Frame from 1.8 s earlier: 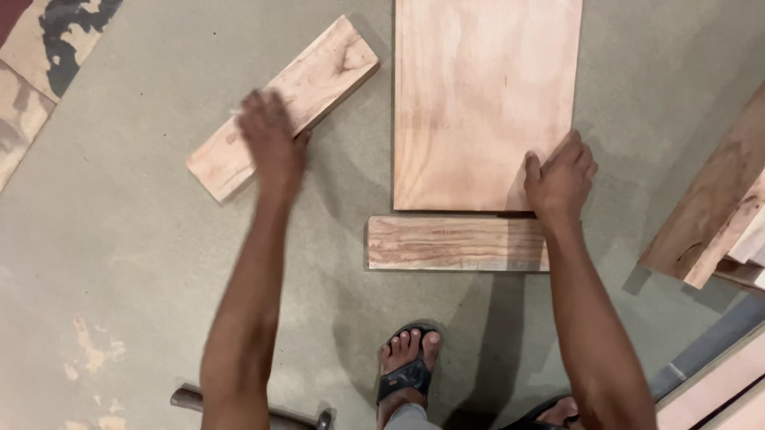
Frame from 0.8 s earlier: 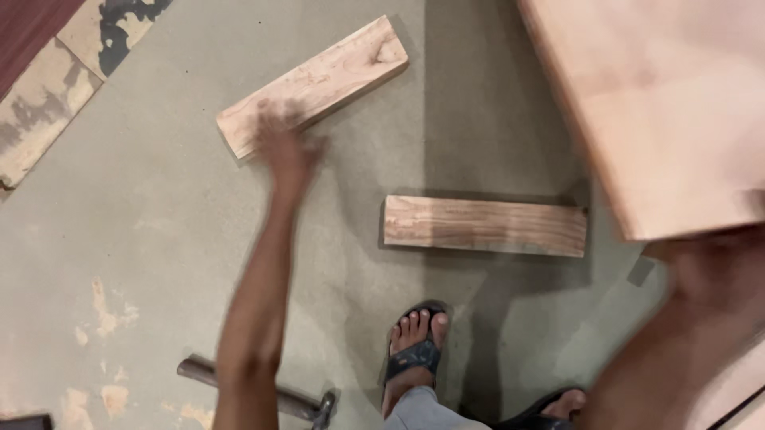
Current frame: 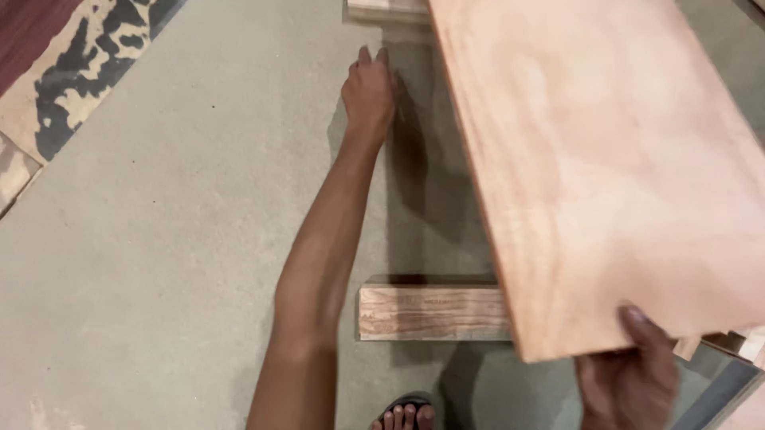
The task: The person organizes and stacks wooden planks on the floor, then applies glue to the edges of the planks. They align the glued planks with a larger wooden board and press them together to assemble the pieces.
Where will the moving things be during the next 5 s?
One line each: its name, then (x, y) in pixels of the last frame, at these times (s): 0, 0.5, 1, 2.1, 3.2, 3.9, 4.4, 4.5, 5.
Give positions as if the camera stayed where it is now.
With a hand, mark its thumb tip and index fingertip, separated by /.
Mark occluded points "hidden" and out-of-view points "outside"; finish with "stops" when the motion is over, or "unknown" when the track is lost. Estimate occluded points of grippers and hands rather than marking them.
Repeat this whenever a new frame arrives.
large plywood board: (598, 155) (482, 186) (472, 228) (467, 233) (466, 225) (465, 229) (466, 220) stops
short wooden plank with striped grain: (442, 312) (442, 312) (459, 319) (347, 268) (341, 253) stops
left hand: (388, 62)/(377, 49) (396, 263)/(406, 269) (388, 255)/(385, 254) (394, 310)/(387, 266) (380, 292)/(387, 253) stops
right hand: (625, 312)/(638, 271) (464, 334)/(448, 335) (514, 350)/(556, 301) (529, 318)/(544, 294) (529, 303)/(541, 289) stops

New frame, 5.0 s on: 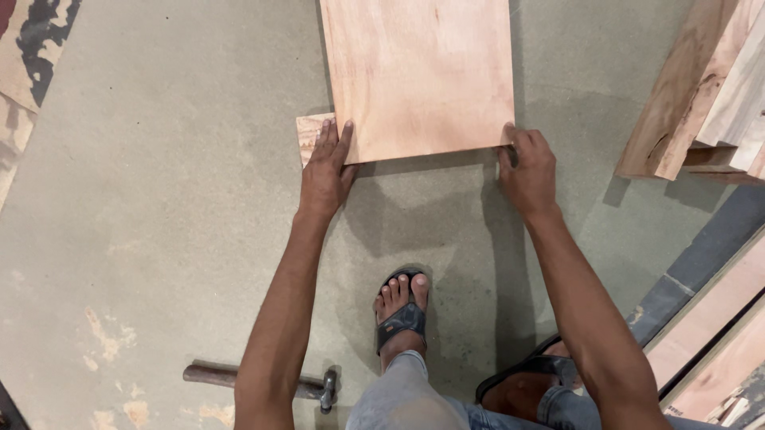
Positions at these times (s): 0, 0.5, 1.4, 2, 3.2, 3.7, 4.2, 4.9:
large plywood board: (420, 72) (420, 65) (425, 63) (425, 65) (420, 74) (399, 74) (348, 95) (350, 85)
short wooden plank with striped grain: (310, 135) (311, 132) (308, 127) (315, 135) (311, 135) (316, 144) (301, 148) (301, 146)
left hand: (357, 169)/(349, 121) (357, 168)/(349, 121) (350, 174)/(353, 118) (351, 167)/(354, 127) (357, 165)/(351, 126) (500, 152)/(499, 107) stops
right hand: (502, 150)/(509, 126) (501, 148)/(509, 127) (500, 148)/(507, 129) (501, 148)/(507, 129) (500, 147)/(507, 128) (509, 149)/(523, 125) (516, 139)/(521, 127) (513, 121)/(514, 105)

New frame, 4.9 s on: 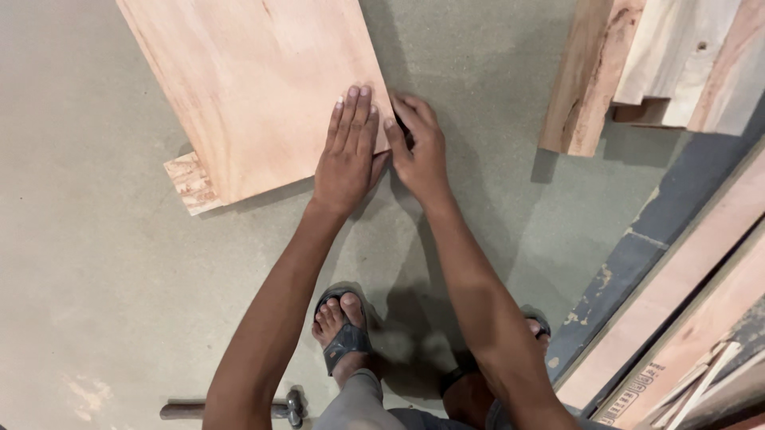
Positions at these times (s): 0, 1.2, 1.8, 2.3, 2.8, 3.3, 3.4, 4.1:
large plywood board: (257, 81) outside stops
short wooden plank with striped grain: (191, 184) (200, 170) stops
red pencil: hidden hidden hidden outside outside outside outside (474, 80)
left hand: (392, 150)/(372, 104) outside outside outside outside outside outside (264, 148)/(259, 129)
right hand: (389, 122)/(391, 99) (467, 11)/(472, 1) outside outside outside outside outside (460, 78)/(460, 56)

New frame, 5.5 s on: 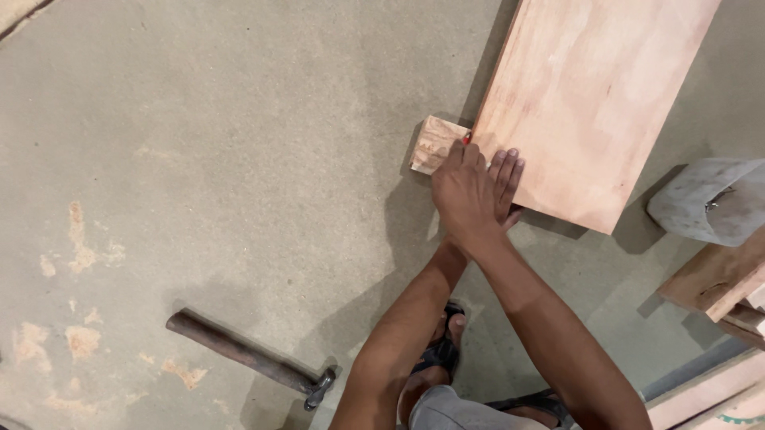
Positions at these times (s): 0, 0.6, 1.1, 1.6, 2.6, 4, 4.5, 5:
red pencil: (466, 140) (477, 143) (462, 165) (468, 151) hidden outside hidden hidden
right hand: (447, 167)/(459, 146) (435, 168)/(449, 159) (436, 193)/(451, 166) (444, 178)/(453, 164) (431, 170)/(454, 154) unknown

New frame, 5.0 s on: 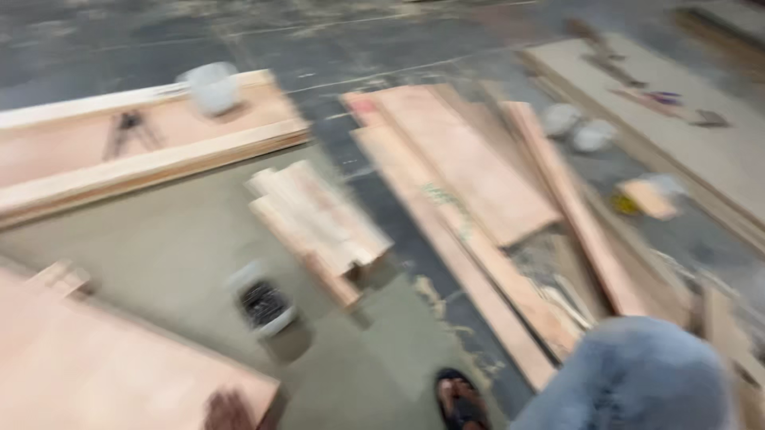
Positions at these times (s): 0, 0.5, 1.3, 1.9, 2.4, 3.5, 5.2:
large plywood board: (102, 364) (102, 364) (102, 364) (99, 427) (160, 398) outside outside
red pencil: hidden hidden (251, 327) hidden hidden (272, 343) (272, 343)
right hand: (703, 24)/(686, 41) outside/(474, 27) (268, 338)/(270, 341) (222, 377)/(222, 357) (207, 345)/(227, 347) outside outside

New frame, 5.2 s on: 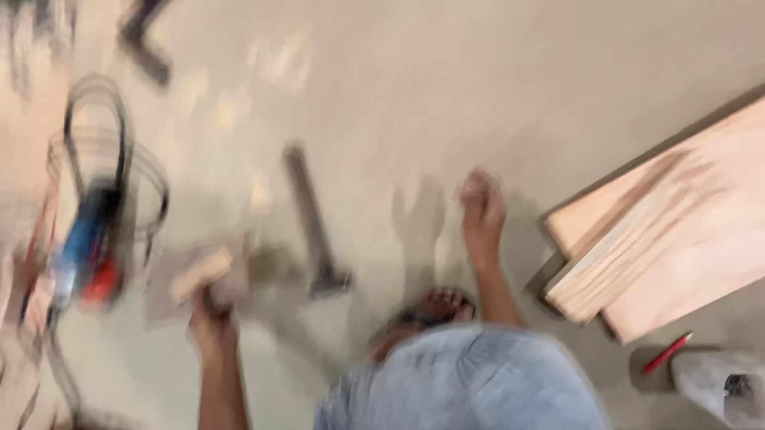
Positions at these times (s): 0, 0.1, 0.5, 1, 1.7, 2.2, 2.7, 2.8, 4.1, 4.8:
short wooden plank with striped grain: (628, 239) (628, 239) (628, 239) (628, 239) (628, 239) (628, 239) (628, 239) (628, 239) (628, 239) (646, 221)
brown cover board with a wooden strip: (200, 277) (192, 248) (425, 141) (471, 126) (481, 118) (480, 119) (483, 112) (511, 104) (573, 116) (573, 116)
yellow tub of white glue: hidden hidden hidden hidden hidden hidden (455, 146) (478, 133) (497, 133) (677, 368)
left hand: (197, 289)/(204, 275) (217, 264)/(195, 241) (417, 149)/(412, 143) (452, 176)/(438, 143) (468, 161)/(466, 135) (468, 169)/(467, 139) (473, 165)/(463, 129) (480, 162)/(463, 122) (370, 205)/(350, 175) (616, 295)/(641, 230)
right hand: (472, 190)/(474, 175) (492, 187)/(491, 172) (477, 181)/(509, 150) (465, 172)/(507, 120) (461, 167)/(510, 118) (461, 170)/(509, 118) (470, 159)/(511, 116) (502, 144)/(528, 114) (472, 152)/(526, 117) (636, 350)/(714, 393)

